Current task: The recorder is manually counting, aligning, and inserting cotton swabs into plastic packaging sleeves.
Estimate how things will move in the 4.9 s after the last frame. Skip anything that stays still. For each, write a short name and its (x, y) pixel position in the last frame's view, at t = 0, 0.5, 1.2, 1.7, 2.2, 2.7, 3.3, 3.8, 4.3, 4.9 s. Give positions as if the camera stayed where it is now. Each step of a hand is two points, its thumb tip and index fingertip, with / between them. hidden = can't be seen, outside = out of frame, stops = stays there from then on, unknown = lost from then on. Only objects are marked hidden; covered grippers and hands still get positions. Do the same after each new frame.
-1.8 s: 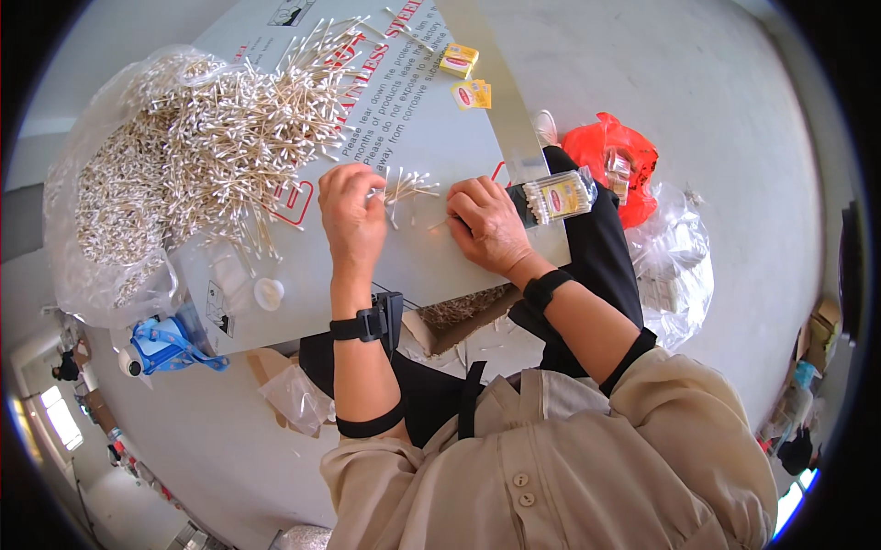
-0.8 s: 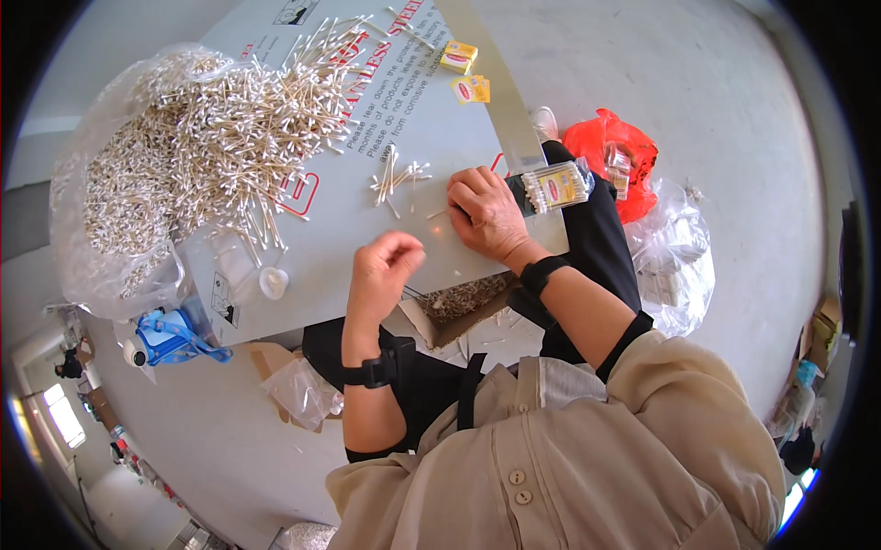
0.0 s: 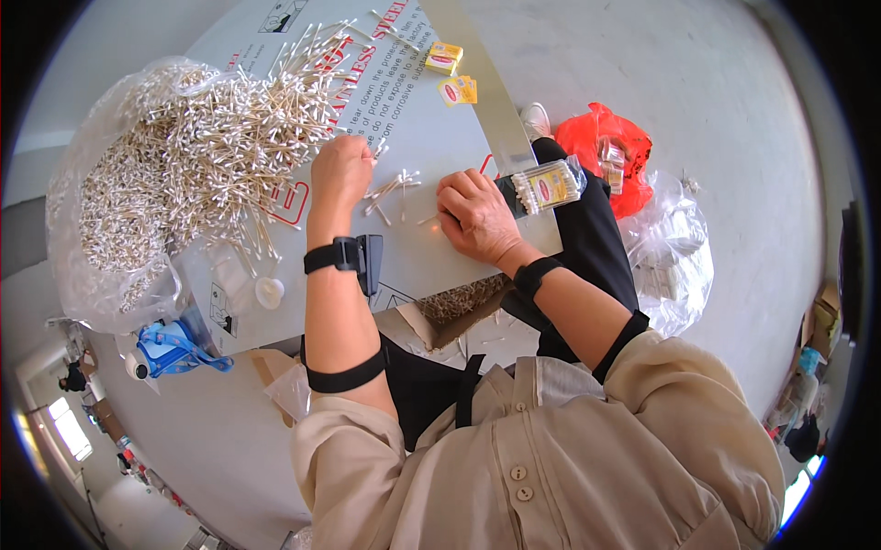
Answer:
small bunch of cotton swabs: (391, 188) (402, 185) (423, 208) (423, 210) (423, 210) (423, 210) (423, 210) (423, 210) (423, 210) (428, 202)
left hand: (372, 159)/(364, 161) (393, 198)/(383, 198) (406, 204)/(399, 204) (385, 175)/(381, 172) (388, 193)/(384, 193) (403, 193)/(396, 196) (404, 179)/(398, 181) (373, 204)/(367, 210) (368, 163)/(361, 151) (404, 209)/(400, 207)
right hand: (448, 212)/(445, 204) (447, 213)/(445, 206) (449, 218)/(449, 210) (449, 215)/(449, 207) (449, 213)/(450, 207) (449, 206)/(450, 198) (450, 207)/(452, 200) (450, 208)/(450, 198) (450, 208)/(451, 200) (458, 196)/(457, 191)

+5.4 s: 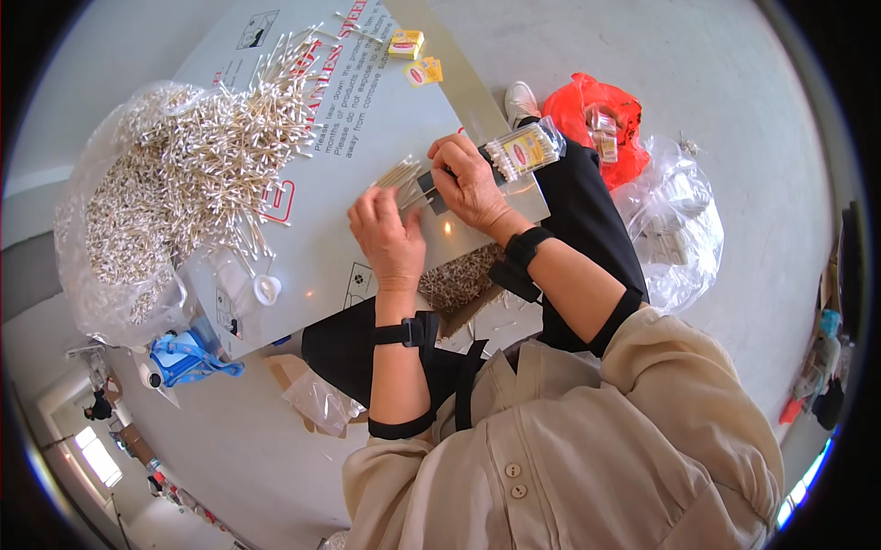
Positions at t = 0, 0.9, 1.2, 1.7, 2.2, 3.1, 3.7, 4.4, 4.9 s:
small bunch of cotton swabs: (405, 184) (416, 178) (411, 183) (418, 185) (440, 189) (431, 191) (436, 187) (431, 191) (428, 191)
left hand: (416, 210)/(395, 188) (439, 203)/(392, 167) (373, 187)/(348, 167) (368, 183)/(355, 155) (464, 220)/(424, 178) (398, 187)/(377, 159) (434, 201)/(433, 198) (443, 251)/(443, 241) (383, 176)/(374, 154)
right hand: (439, 168)/(442, 166) (449, 156)/(435, 147) (431, 137)/(415, 124) (444, 133)/(427, 120) (466, 143)/(443, 135) (458, 140)/(435, 132) (472, 193)/(477, 191) (475, 187)/(480, 187) (439, 148)/(426, 131)

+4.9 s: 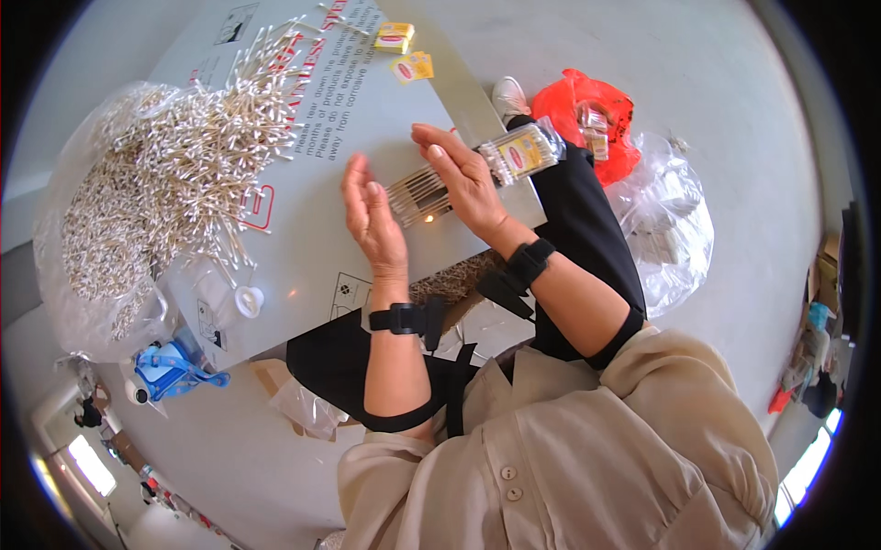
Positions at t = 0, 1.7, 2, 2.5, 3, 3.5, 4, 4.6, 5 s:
single cotton swab: hidden (356, 223) (356, 223) (356, 223) (356, 223) (347, 157) hidden hidden hidden
left hand: (369, 180)/(360, 155) (294, 190)/(289, 185) (374, 162)/(368, 160) (379, 202)/(378, 203) (358, 251)/(352, 236) (338, 170)/(335, 171) (335, 179)/(333, 172) (371, 223)/(361, 227) (367, 201)/(369, 192)
right hand: (430, 150)/(415, 131) (442, 177)/(437, 159) stops

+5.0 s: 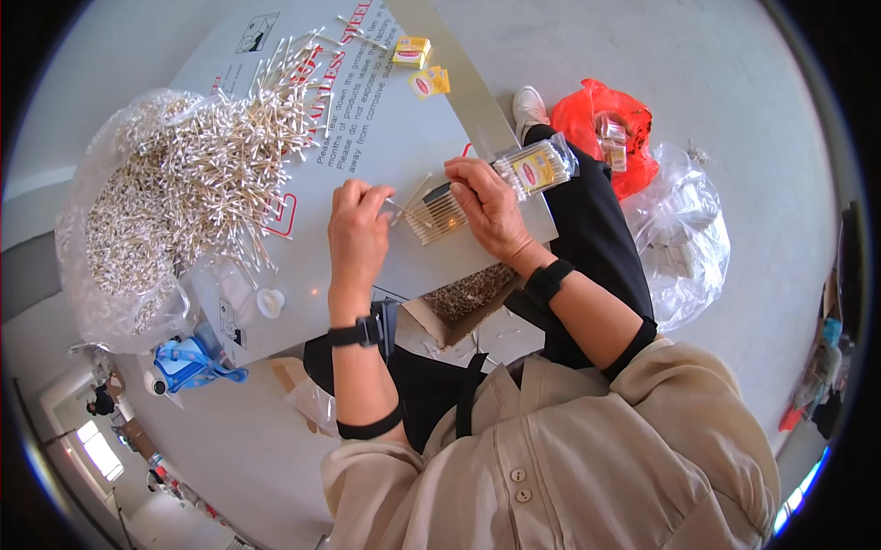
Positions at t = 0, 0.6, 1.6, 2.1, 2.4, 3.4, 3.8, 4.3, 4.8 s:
left hand: (386, 211)/(387, 202) (351, 153)/(344, 154) (383, 194)/(371, 168) (396, 198)/(383, 177) (432, 192)/(432, 192) (438, 253)/(436, 255) (441, 291)/(445, 285) (428, 307)/(433, 301) (378, 289)/(376, 279)
right hand: (456, 186)/(453, 172) (459, 187)/(456, 175) (436, 172)/(427, 147) (456, 165)/(441, 147) (459, 187)/(458, 180) (458, 187)/(455, 185) (457, 181)/(456, 179) stops

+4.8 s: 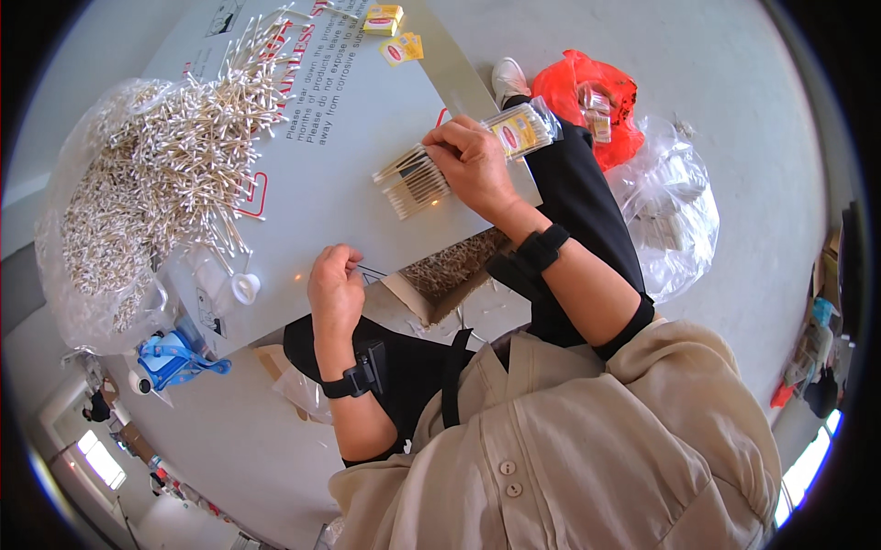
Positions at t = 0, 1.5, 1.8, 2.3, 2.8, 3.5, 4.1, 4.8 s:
left hand: (355, 268)/(352, 258) (399, 188)/(398, 183) (383, 186)/(383, 177) (386, 188)/(386, 184) (450, 200)/(401, 156) (355, 178)/(338, 149) (455, 218)/(417, 168) (402, 183)/(351, 149)
right hand: (432, 146)/(431, 143) (429, 167)/(427, 160) (428, 164)/(428, 160) (427, 163)/(432, 160) (440, 143)/(437, 139) (422, 142)/(410, 118) (450, 138)/(429, 123) (433, 142)/(426, 119)

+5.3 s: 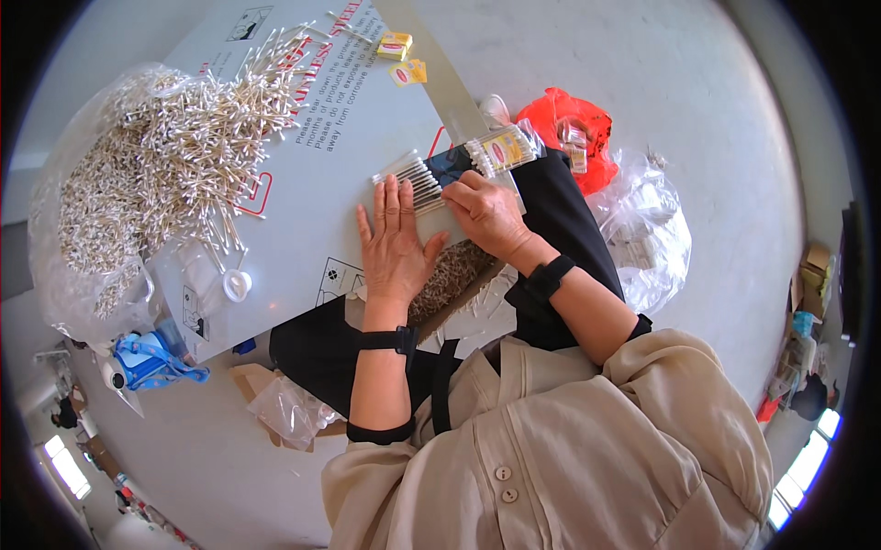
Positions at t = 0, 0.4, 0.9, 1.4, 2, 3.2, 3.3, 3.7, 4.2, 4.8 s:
small bunch of cotton swabs: (412, 184) (412, 183) (413, 187) (414, 189) (418, 192) (417, 187) (416, 187) (423, 186) (464, 169) (456, 169)
right hand: (451, 202)/(449, 197) (448, 198)/(446, 192) (441, 187)/(438, 180) (436, 179)/(433, 172) (422, 164)/(423, 163) (446, 200)/(421, 175) (446, 197)/(420, 172) (487, 174)/(484, 127) (483, 172)/(482, 127) (506, 134)/(494, 119)

